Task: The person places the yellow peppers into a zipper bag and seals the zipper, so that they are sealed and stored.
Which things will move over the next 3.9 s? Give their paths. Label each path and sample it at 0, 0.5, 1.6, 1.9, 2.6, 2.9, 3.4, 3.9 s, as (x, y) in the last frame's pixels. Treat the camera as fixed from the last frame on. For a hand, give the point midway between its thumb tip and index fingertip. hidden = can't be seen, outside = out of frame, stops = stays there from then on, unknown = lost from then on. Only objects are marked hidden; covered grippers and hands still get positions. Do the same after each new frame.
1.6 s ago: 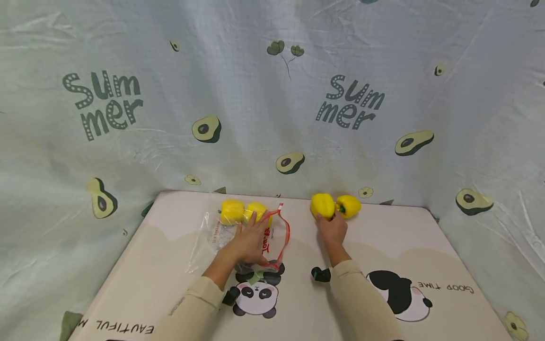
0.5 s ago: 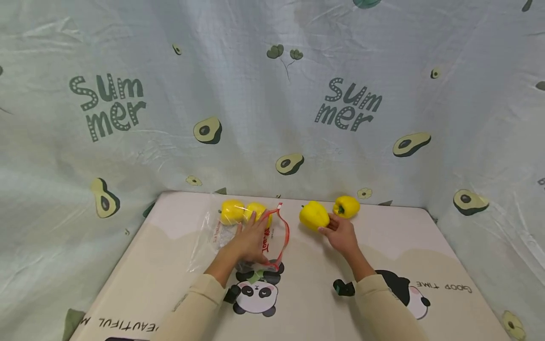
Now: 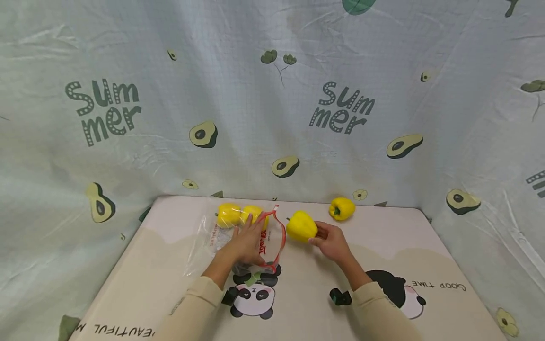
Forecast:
yellow bell pepper: (301, 226) (286, 233) (270, 241) (268, 242) (266, 242) (264, 241) (261, 241) (258, 242)
right hand: (306, 230) (291, 235) (274, 238) (271, 238) (269, 238) (266, 239) (261, 239) (261, 241)

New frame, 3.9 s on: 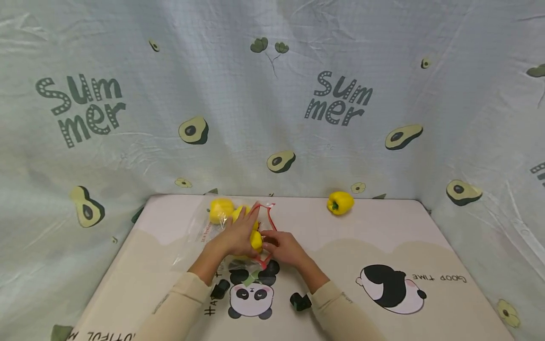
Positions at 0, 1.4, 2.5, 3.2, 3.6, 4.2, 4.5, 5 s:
yellow bell pepper: (340, 203) (340, 203) (339, 202) (335, 204) (334, 207) (326, 214) (320, 217) (311, 226)
right hand: (257, 240) (269, 230) (346, 195) (338, 205) (337, 209) (329, 215) (323, 218) (313, 227)

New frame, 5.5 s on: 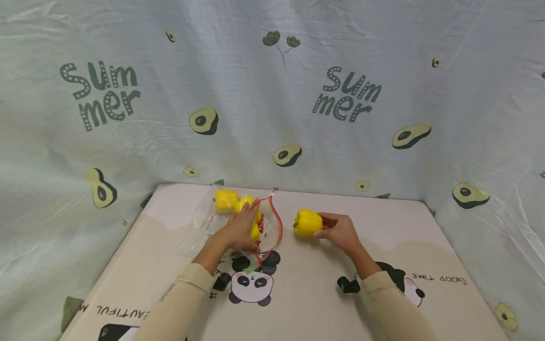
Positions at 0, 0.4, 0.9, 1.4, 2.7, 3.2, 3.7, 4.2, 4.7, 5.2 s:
yellow bell pepper: (308, 224) (302, 226) (294, 228) (286, 228) (269, 229) (267, 229) (260, 228) (255, 233) (251, 233) (248, 234)
right hand: (311, 224) (305, 226) (297, 228) (290, 229) (273, 229) (270, 226) (264, 227) (256, 232) stops

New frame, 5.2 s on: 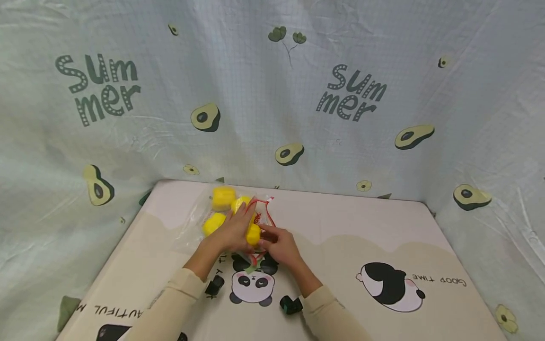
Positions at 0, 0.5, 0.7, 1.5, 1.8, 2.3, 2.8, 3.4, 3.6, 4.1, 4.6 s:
left hand: (252, 226) (251, 228) (252, 228) (252, 227) (256, 227) (263, 206) (267, 188) (264, 189) (263, 188) (260, 185) (259, 182)
right hand: (255, 233) (250, 234) (249, 233) (254, 226) (271, 204) (269, 195) (266, 192) stops

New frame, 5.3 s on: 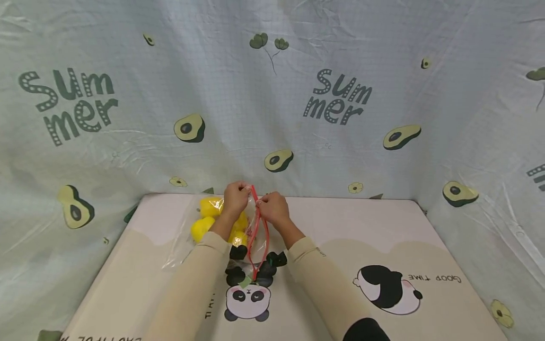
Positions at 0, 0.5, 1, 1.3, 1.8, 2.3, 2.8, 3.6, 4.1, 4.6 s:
right hand: (254, 203) (253, 206) (252, 210) (254, 212) (255, 215) (256, 218) (256, 222) (259, 228) (260, 231) (262, 234)

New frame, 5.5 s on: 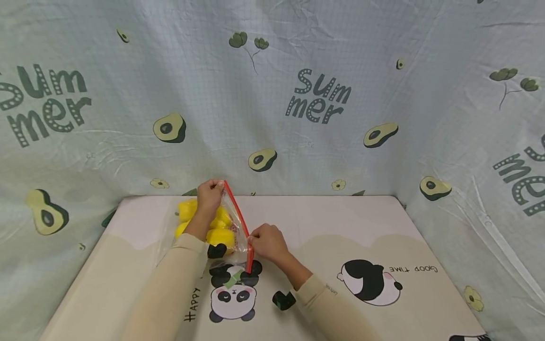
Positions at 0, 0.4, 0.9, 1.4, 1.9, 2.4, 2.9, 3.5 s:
right hand: (245, 241) (244, 244) (244, 246) (245, 249) (246, 252) (246, 256) (246, 258) unknown

